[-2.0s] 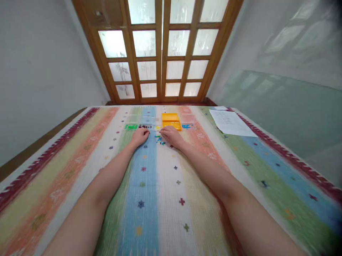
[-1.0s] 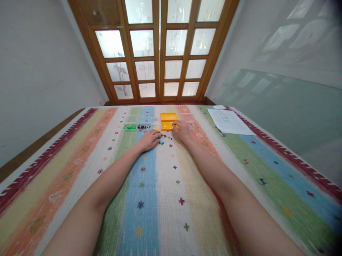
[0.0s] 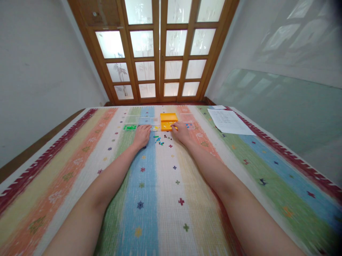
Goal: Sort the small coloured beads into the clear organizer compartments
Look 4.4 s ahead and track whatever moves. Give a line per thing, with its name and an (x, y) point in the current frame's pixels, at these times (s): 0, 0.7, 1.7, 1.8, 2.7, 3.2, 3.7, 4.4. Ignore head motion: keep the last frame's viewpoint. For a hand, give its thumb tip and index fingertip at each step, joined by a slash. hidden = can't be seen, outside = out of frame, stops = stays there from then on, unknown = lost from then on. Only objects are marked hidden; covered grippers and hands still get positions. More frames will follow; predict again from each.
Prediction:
left hand: (150, 130)/(153, 127) (159, 136)/(162, 133) (164, 143)/(168, 139) (163, 143)/(167, 139) (145, 129)/(147, 126) (148, 131)/(150, 129) (155, 138)/(159, 138) (157, 138)/(161, 139)
right hand: (173, 127)/(171, 128) (172, 128)/(170, 129) (172, 128)/(170, 130) (172, 128)/(170, 130) (161, 138)/(160, 138) (162, 136)/(162, 137) (173, 126)/(171, 127) (192, 122)/(189, 121)

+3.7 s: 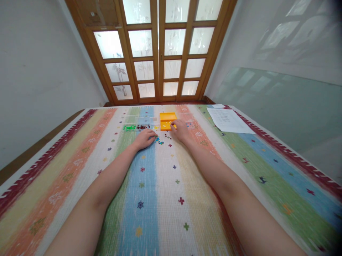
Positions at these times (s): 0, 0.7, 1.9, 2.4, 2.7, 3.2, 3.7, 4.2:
small green bead: hidden hidden (147, 129) (123, 125) (128, 125) hidden hidden hidden
left hand: (155, 138)/(159, 137) (156, 138)/(160, 138) (149, 130)/(149, 130) (124, 125)/(125, 125) (127, 125)/(129, 125) (136, 127)/(138, 127) (161, 143)/(161, 137) (157, 139)/(156, 137)
right hand: (172, 125)/(171, 127) (191, 121)/(189, 121) (180, 124)/(177, 124) (178, 124)/(175, 124) (168, 132)/(166, 133) (160, 143)/(162, 141) (169, 132)/(168, 134) (164, 134)/(165, 134)

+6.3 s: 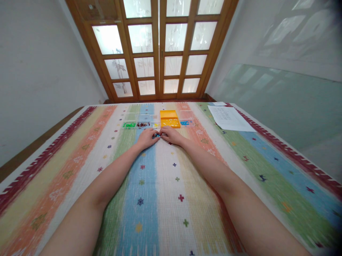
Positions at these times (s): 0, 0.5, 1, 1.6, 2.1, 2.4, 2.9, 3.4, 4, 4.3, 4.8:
small blue bead: hidden hidden hidden (165, 134) (166, 130) (182, 119) (188, 120) hidden hidden hidden hidden
left hand: (159, 138)/(159, 136) (156, 136)/(157, 136) (154, 134)/(156, 133) (155, 134)/(157, 134) (155, 134)/(157, 134) (157, 136)/(160, 135) (158, 138)/(163, 136) (157, 137)/(163, 137) (159, 138)/(162, 138) (159, 138)/(161, 139) (156, 135)/(159, 135)
right hand: (162, 137)/(160, 137) (164, 134)/(162, 135) (164, 136)/(162, 136) (167, 136)/(164, 137) (167, 130)/(166, 131) (182, 119)/(181, 120) (189, 120)/(188, 119) (182, 121)/(181, 119) (179, 122)/(178, 121) stops

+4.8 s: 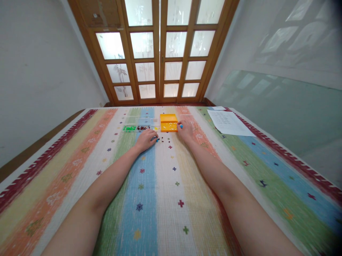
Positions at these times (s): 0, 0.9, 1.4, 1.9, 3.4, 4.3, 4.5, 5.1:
small green bead: (156, 139) (129, 126) hidden hidden hidden hidden hidden hidden
left hand: (156, 139)/(159, 139) (130, 127)/(130, 125) (145, 131)/(147, 131) (149, 135)/(151, 135) (153, 138)/(155, 140) (153, 141)/(155, 141) (154, 141)/(154, 141) (145, 131)/(146, 131)
right hand: (179, 125)/(178, 125) (172, 129)/(170, 129) (160, 141)/(159, 141) (160, 139)/(159, 140) (173, 128)/(170, 127) (172, 129)/(169, 129) stops

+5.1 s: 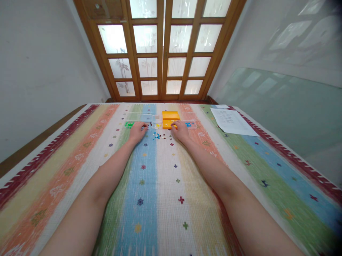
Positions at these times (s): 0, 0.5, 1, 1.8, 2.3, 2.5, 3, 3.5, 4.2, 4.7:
small blue bead: hidden hidden hidden (156, 135) (180, 121) (189, 120) hidden hidden hidden hidden
left hand: (147, 128)/(148, 128) (138, 125)/(138, 126) (138, 125)/(139, 126) (141, 126)/(142, 127) (142, 126)/(143, 127) (142, 126)/(143, 127) (143, 126)/(144, 127) (143, 127)/(145, 127) (151, 132)/(153, 133) (154, 134)/(157, 135)
right hand: (174, 126)/(171, 127) (173, 127)/(171, 127) (170, 129)/(167, 129) (157, 142)/(155, 142) (180, 121)/(179, 122) (189, 119)/(188, 120) (181, 121)/(179, 121) (155, 141)/(152, 137) (170, 125)/(166, 121) (174, 123)/(171, 120)

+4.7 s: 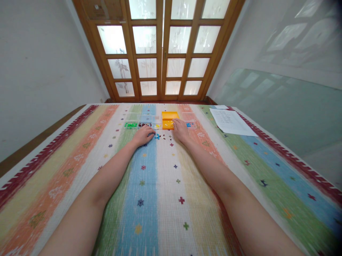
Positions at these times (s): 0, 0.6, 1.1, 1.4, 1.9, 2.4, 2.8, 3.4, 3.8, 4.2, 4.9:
small blue bead: hidden hidden hidden hidden hidden hidden hidden hidden (157, 137) (157, 136) (187, 120)
small dark red bead: hidden hidden hidden (161, 136) (161, 137) (147, 125) (145, 125) hidden hidden hidden hidden
left hand: (153, 135)/(157, 135) (154, 135)/(157, 136) (161, 139)/(163, 139) (160, 139)/(163, 139) (161, 139)/(163, 141) (145, 127)/(149, 126) (143, 127)/(146, 125) (146, 129)/(149, 128) (147, 129)/(150, 129) (149, 130)/(152, 130) (151, 132)/(154, 132)
right hand: (174, 123)/(171, 121) (174, 122)/(170, 121) (173, 125)/(170, 125) (172, 126)/(170, 126) (173, 125)/(171, 125) (172, 126)/(169, 127) (161, 136)/(160, 137) (159, 139)/(157, 138) (159, 138)/(157, 138) (158, 139)/(157, 139) (188, 119)/(186, 121)

